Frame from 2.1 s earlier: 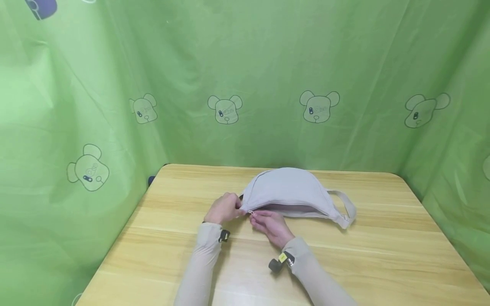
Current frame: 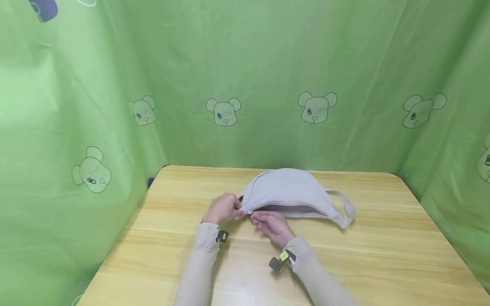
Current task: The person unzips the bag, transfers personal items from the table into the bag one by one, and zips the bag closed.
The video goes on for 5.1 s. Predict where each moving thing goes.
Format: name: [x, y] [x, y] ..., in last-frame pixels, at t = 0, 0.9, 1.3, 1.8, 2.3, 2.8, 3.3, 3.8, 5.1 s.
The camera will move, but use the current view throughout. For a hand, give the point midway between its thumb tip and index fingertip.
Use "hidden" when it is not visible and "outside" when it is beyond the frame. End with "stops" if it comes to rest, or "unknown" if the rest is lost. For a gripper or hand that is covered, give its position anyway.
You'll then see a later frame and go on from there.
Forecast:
right hand: [265, 213] [267, 213] [268, 214] [269, 213] [272, 213] [274, 213] stops

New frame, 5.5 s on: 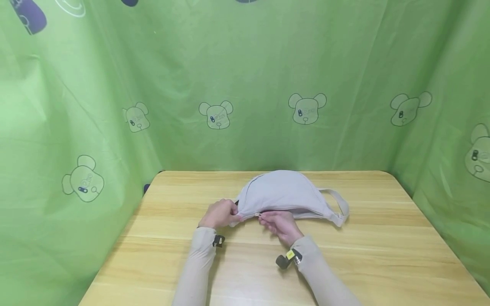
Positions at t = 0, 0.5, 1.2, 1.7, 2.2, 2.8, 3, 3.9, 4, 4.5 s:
right hand: [272, 215] [274, 214] [276, 214] [278, 213] [280, 213] [283, 213] [283, 213] [286, 211] stops

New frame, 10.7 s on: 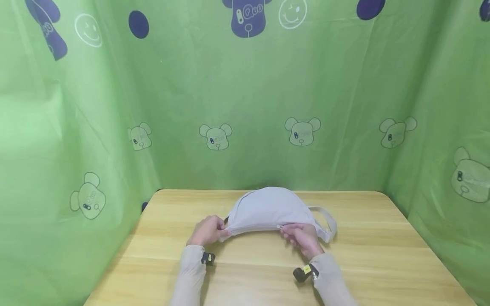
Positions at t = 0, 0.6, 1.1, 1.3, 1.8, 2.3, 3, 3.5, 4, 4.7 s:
right hand: [294, 228] [296, 227] [298, 227] [299, 227] [301, 226] [303, 226] [305, 226] [307, 226] [309, 224] [312, 225]

